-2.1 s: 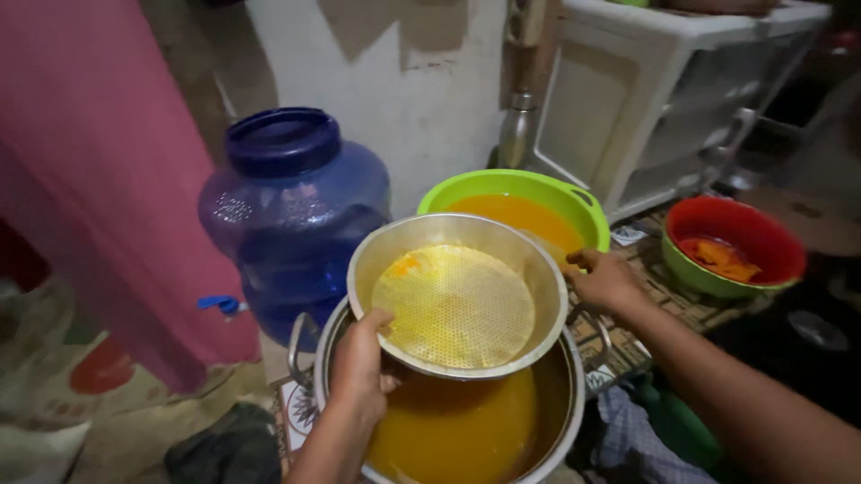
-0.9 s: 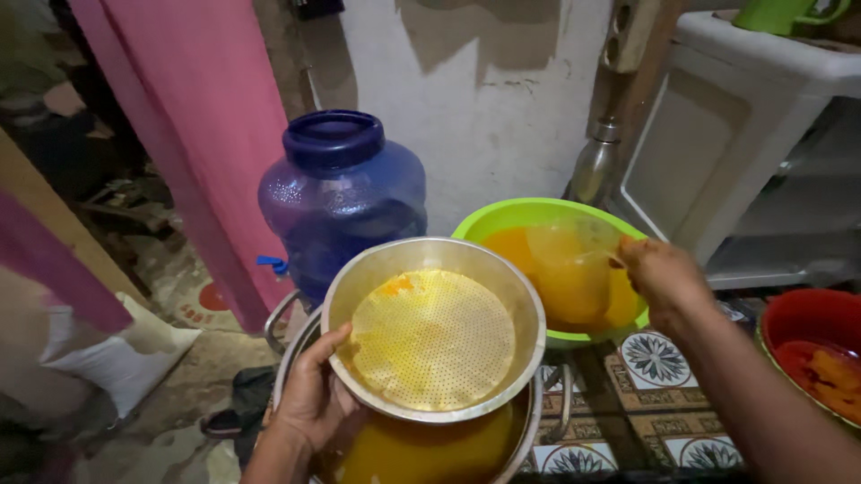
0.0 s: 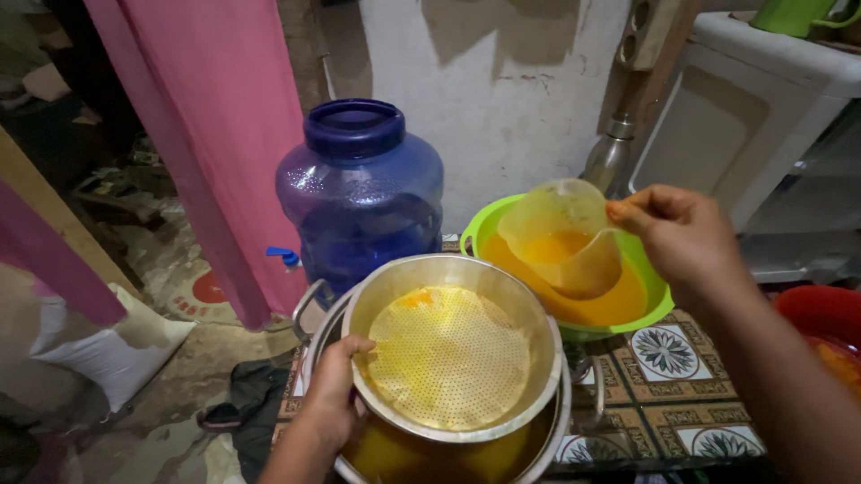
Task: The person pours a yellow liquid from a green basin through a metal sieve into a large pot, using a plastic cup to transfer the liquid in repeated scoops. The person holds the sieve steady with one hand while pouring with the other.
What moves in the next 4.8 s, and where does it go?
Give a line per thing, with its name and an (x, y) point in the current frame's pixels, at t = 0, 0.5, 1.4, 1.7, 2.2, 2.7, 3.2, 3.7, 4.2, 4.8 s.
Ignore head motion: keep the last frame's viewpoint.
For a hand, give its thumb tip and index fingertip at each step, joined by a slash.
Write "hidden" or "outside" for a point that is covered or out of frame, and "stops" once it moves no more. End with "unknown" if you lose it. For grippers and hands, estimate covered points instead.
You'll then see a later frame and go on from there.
translucent plastic measuring cup: (562, 239) (547, 254) (538, 267) (534, 271) (529, 272) (521, 271) (510, 278) (505, 280) (499, 281) (476, 289)
left hand: (367, 340)/(388, 342) (336, 315)/(375, 325) (341, 318)/(375, 327) (340, 321)/(375, 331) (338, 320)/(371, 328) (338, 318)/(370, 327) (340, 320)/(374, 328) (341, 320)/(376, 333) stops
right hand: (617, 207)/(612, 216) (579, 225)/(583, 232) (563, 247)/(574, 246) (560, 252)/(572, 248) (554, 252)/(567, 249) (544, 255)/(553, 250) (531, 264)/(541, 259) (524, 266)/(535, 260) (519, 268)/(530, 263) (495, 277)/(509, 270)

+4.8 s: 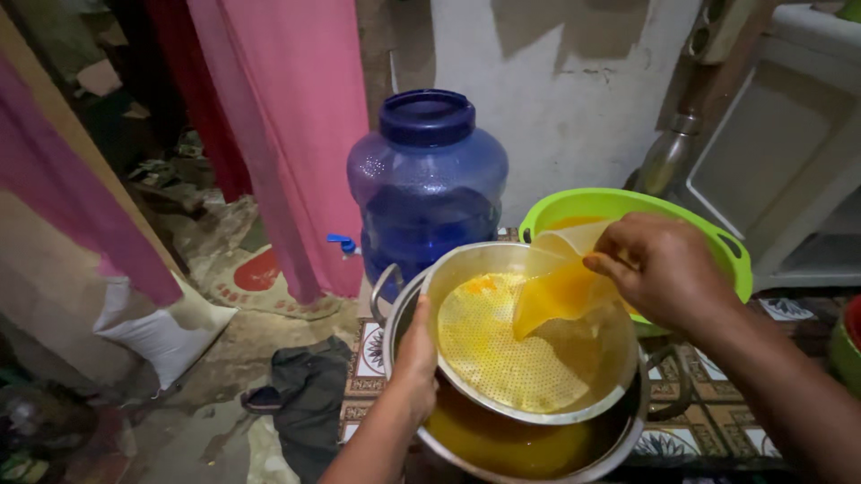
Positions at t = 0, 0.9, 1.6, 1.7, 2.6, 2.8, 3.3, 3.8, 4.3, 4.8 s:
translucent plastic measuring cup: (566, 278) (573, 264) (573, 278) (570, 283) (645, 245) (645, 268) (647, 276) (622, 285) (633, 241) (593, 245)
left hand: (424, 300)/(441, 316) (421, 297)/(446, 308) (424, 298)/(443, 310) (424, 299)/(439, 310) (424, 300)/(454, 312) (425, 300)/(449, 315) (422, 303)/(454, 314) (423, 305)/(454, 314) (423, 307)/(449, 320) (444, 300)/(445, 315)
right hand: (588, 267)/(602, 260) (587, 289)/(589, 282) (585, 278)/(582, 264) (582, 282)/(576, 271) (680, 238)/(683, 237) (662, 266)/(669, 259) (656, 289)/(651, 286) (642, 276)/(649, 278) (682, 225)/(681, 233) (660, 221)/(655, 227)

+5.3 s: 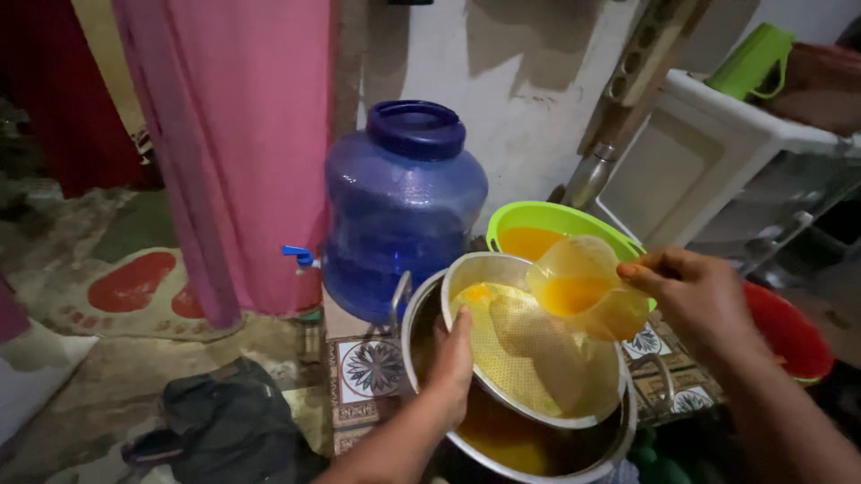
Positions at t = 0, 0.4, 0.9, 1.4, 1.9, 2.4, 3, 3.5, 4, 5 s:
translucent plastic measuring cup: (588, 289) (575, 289) (572, 291) (576, 288) (582, 291) (584, 291) (581, 301) (577, 302) (573, 300) (567, 305)
left hand: (464, 311)/(449, 314) (464, 307)/(455, 302) (462, 306)/(451, 307) (459, 309)/(452, 314) (455, 317)/(440, 330) (452, 316)/(462, 326) stops
right hand: (625, 270)/(627, 272) (610, 274)/(615, 272) (599, 279)/(607, 273) (604, 279)/(610, 275) (609, 281)/(612, 277) (609, 283)/(612, 277) (603, 294)/(609, 290) (598, 294)/(603, 288) (592, 294)/(598, 289) (583, 311)/(590, 302)

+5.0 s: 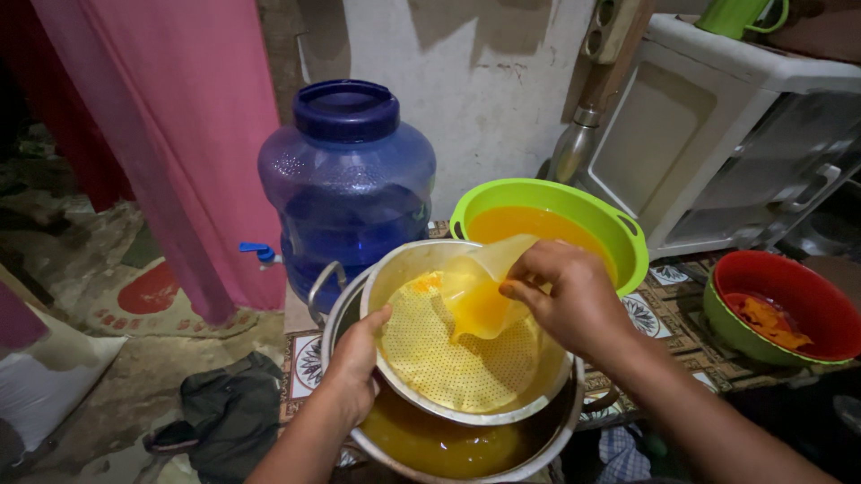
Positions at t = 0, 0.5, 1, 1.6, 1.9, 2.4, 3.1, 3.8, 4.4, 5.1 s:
translucent plastic measuring cup: (488, 286) (482, 293) (475, 289) (494, 232) (553, 221) (553, 257) (551, 248) (556, 237) (563, 292) (564, 310)
left hand: (386, 307)/(405, 314) (387, 307)/(407, 318) (387, 306)/(405, 316) (385, 306)/(405, 315) (385, 305)/(406, 315) (386, 310)/(404, 321) (388, 316)/(409, 322) (396, 302)/(414, 311) (397, 295)/(409, 300) (381, 279)/(416, 296)
right hand: (506, 292)/(514, 282) (490, 307)/(501, 299) (482, 317)/(490, 312) (548, 220)/(544, 221) (576, 211)/(581, 212) (558, 265)/(562, 263) (585, 226)/(592, 230) (634, 219)/(635, 224) (625, 259)/(631, 262) (599, 283)/(616, 286)

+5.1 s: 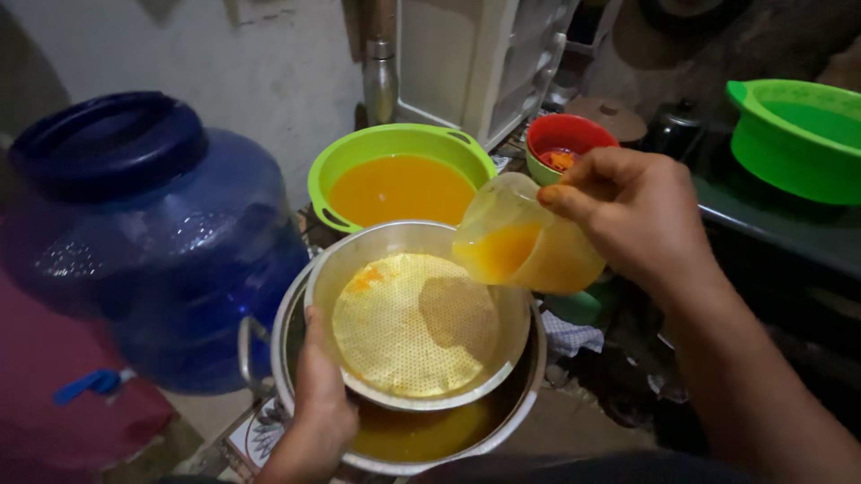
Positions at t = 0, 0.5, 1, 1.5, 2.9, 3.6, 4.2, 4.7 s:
translucent plastic measuring cup: (527, 237) (525, 241) (518, 247) (517, 249) (503, 257) stops
right hand: (546, 198)/(557, 193) (538, 207)/(550, 201) (529, 213)/(544, 208) (521, 215)/(539, 211) (510, 228)/(528, 222) (506, 228)/(525, 217) (512, 233)/(527, 220) (512, 235)/(528, 221)

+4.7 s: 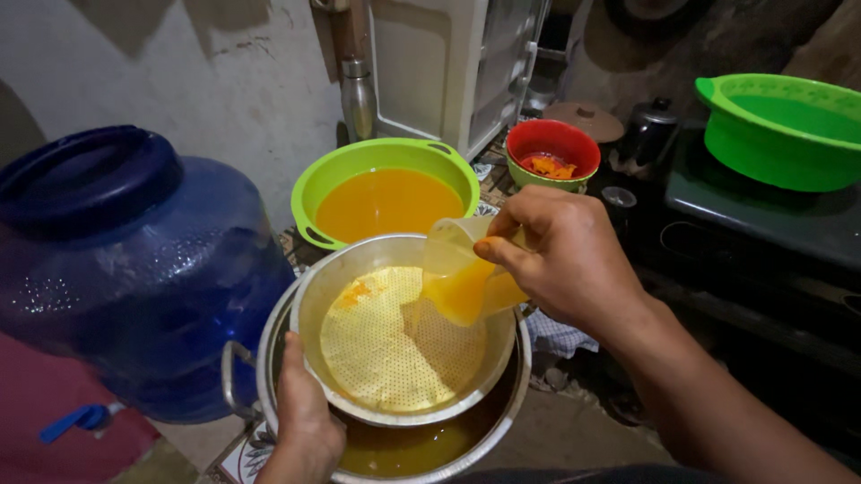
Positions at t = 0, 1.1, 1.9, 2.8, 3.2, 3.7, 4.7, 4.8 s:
translucent plastic measuring cup: (472, 272) (462, 284) (446, 283) (437, 260) (427, 178) (429, 190) (408, 207) (408, 201)
left hand: (291, 336)/(329, 326) (296, 337)/(335, 325) (292, 334)/(330, 321) (291, 344)/(331, 339) (294, 346)/(327, 329) (281, 370)/(322, 348) (292, 369)/(328, 349) (291, 370)/(328, 353)
right hand: (482, 252)/(497, 237) (471, 273)/(483, 259) (455, 282)/(466, 273) (458, 288)/(465, 277) (466, 145)/(463, 155) (444, 194)/(438, 194) (429, 189)/(431, 188) (434, 182)/(435, 182)

